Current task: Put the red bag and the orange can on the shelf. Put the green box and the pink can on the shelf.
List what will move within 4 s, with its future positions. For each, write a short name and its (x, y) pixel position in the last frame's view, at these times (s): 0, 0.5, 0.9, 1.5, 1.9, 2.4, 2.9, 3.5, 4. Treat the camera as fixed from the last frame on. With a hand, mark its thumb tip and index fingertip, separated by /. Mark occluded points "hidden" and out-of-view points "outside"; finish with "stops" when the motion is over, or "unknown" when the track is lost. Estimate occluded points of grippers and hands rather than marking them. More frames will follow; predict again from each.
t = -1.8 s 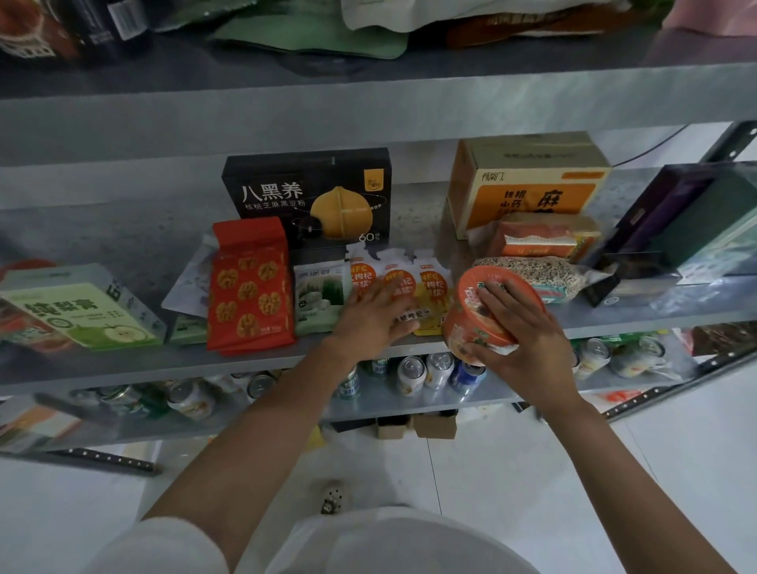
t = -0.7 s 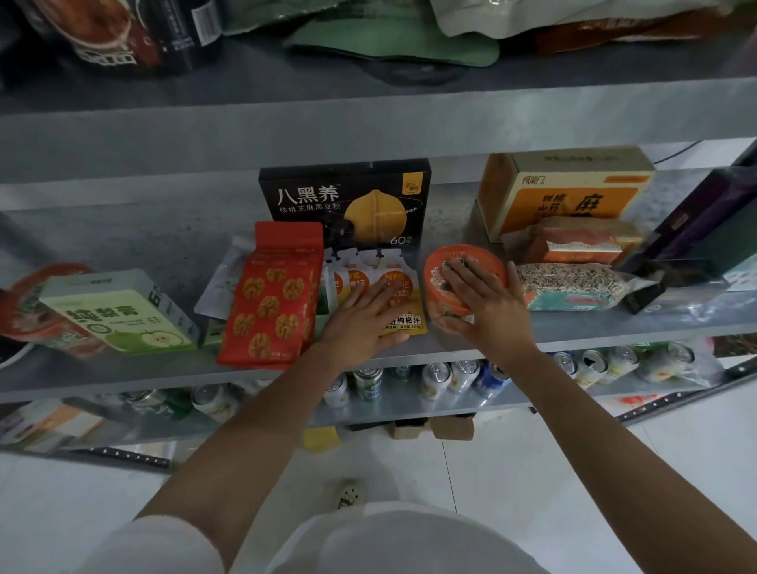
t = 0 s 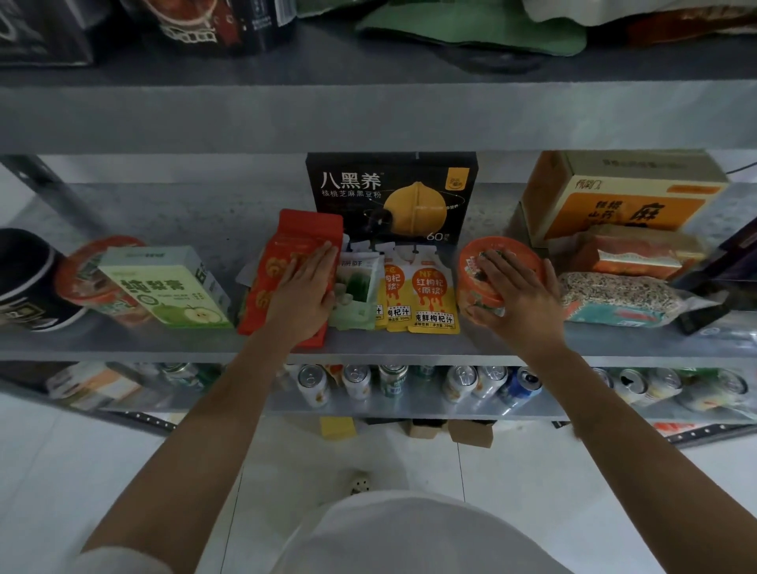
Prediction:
red snack bag: (292, 278) (291, 269) (295, 266) (311, 262) stops
left hand: (330, 287)/(329, 242) (319, 251)/(306, 226) (322, 260)/(307, 235) (489, 441)/(521, 406) outside unknown
right hand: (473, 303)/(483, 259) (465, 302)/(481, 253) (470, 300)/(480, 257) outside outside unknown

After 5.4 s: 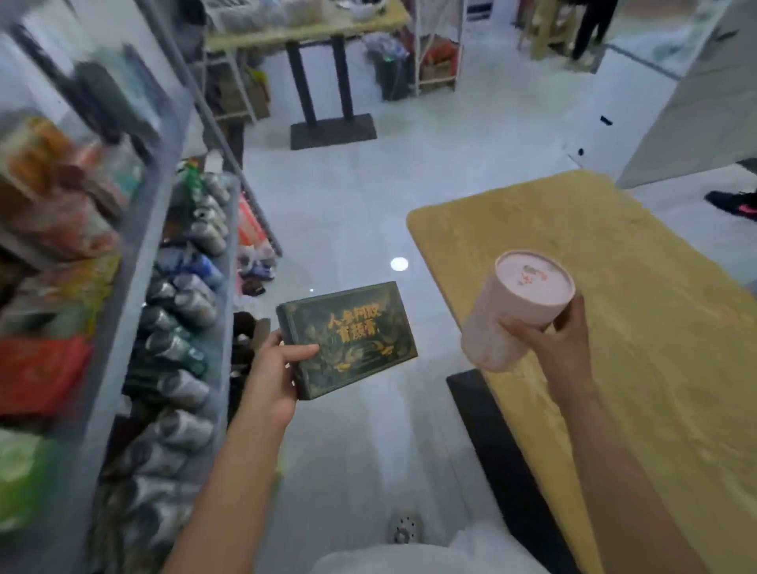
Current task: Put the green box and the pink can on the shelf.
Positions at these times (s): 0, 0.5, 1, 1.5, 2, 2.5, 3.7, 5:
dark green box with gold lettering: (349, 338) (209, 344) (131, 213) outside outside outside outside outside
pink cylindrical can: (516, 310) (313, 258) (218, 132) outside outside outside outside outside
left hand: (319, 354)/(313, 325) (172, 368)/(153, 347) (111, 221)/(48, 213) outside outside outside outside outside
right hand: (494, 324)/(540, 279) (303, 272)/(318, 222) (209, 145)/(206, 97) outside outside outside outside outside

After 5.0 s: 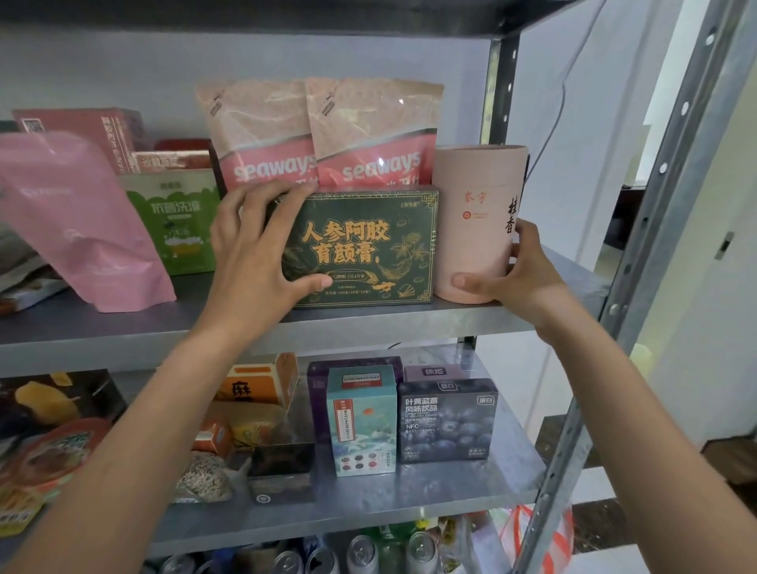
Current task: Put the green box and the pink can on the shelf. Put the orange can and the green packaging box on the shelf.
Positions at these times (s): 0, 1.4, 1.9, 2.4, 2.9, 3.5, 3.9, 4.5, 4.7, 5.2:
left hand: (330, 280)/(303, 186) (450, 432)/(445, 393) outside outside unknown
right hand: (452, 278)/(502, 218) (526, 454)/(531, 426) outside unknown

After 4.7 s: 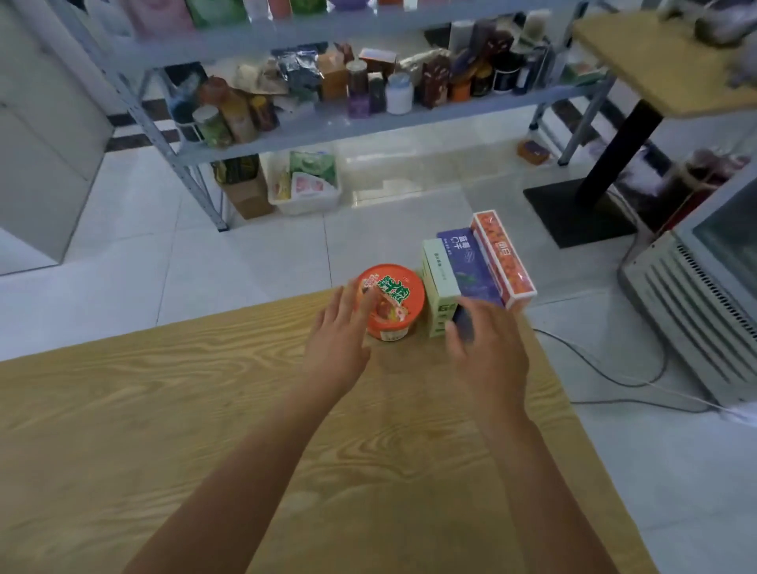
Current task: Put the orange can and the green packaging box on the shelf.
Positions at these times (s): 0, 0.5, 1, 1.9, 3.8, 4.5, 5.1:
orange noodle cup: (389, 302) (358, 325) (344, 352) outside hidden hidden hidden
light green pear box: (439, 286) (431, 290) (418, 328) outside hidden hidden hidden
left hand: (368, 344)/(372, 282) (376, 338)/(357, 325) (335, 352)/(327, 347) outside unknown
right hand: (448, 326)/(460, 303) (425, 301)/(441, 265) (420, 347)/(431, 326) outside unknown

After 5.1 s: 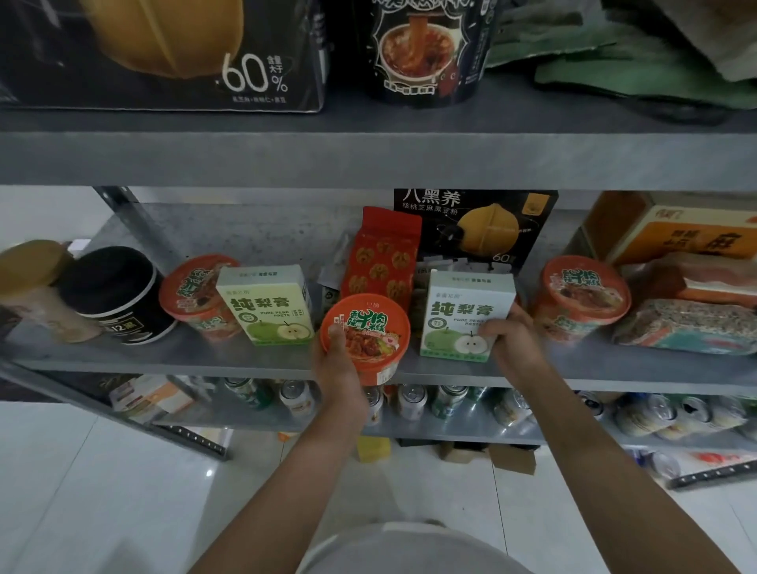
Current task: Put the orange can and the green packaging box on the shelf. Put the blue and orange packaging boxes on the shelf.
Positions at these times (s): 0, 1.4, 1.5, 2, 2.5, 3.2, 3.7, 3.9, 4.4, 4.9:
orange noodle cup: (365, 337) (374, 319) (376, 318) (368, 328) stops
left hand: (338, 322)/(339, 318) (389, 352)/(353, 313) (392, 353)/(355, 314) (370, 352)/(347, 313) (657, 564)/(640, 522) outside outside unknown
right hand: (475, 334)/(473, 299) (470, 348)/(473, 315) (469, 349)/(474, 316) (501, 359)/(512, 326) outside unknown

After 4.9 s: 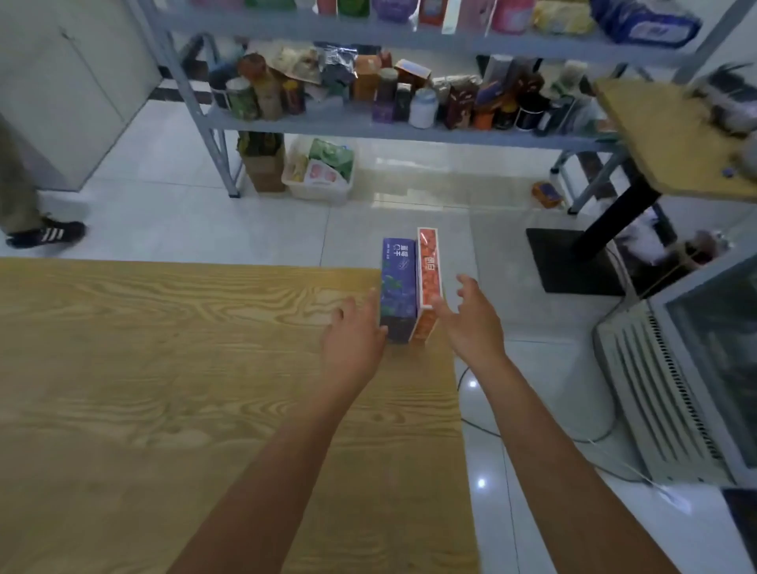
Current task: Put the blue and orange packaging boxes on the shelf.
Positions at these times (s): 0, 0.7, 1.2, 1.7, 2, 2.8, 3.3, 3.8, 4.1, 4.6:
blue blueberry box: (399, 288) (384, 296) (269, 475) outside outside hidden hidden hidden hidden hidden
orange and white box: (428, 282) (422, 280) (338, 372) (244, 485) outside hidden hidden hidden hidden hidden
left hand: (382, 325)/(370, 287) (422, 335)/(390, 300) (314, 513)/(256, 503) outside outside unknown
right hand: (432, 292)/(453, 275) (424, 302)/(428, 273) (369, 394)/(355, 353) (268, 499)/(251, 466) outside unknown

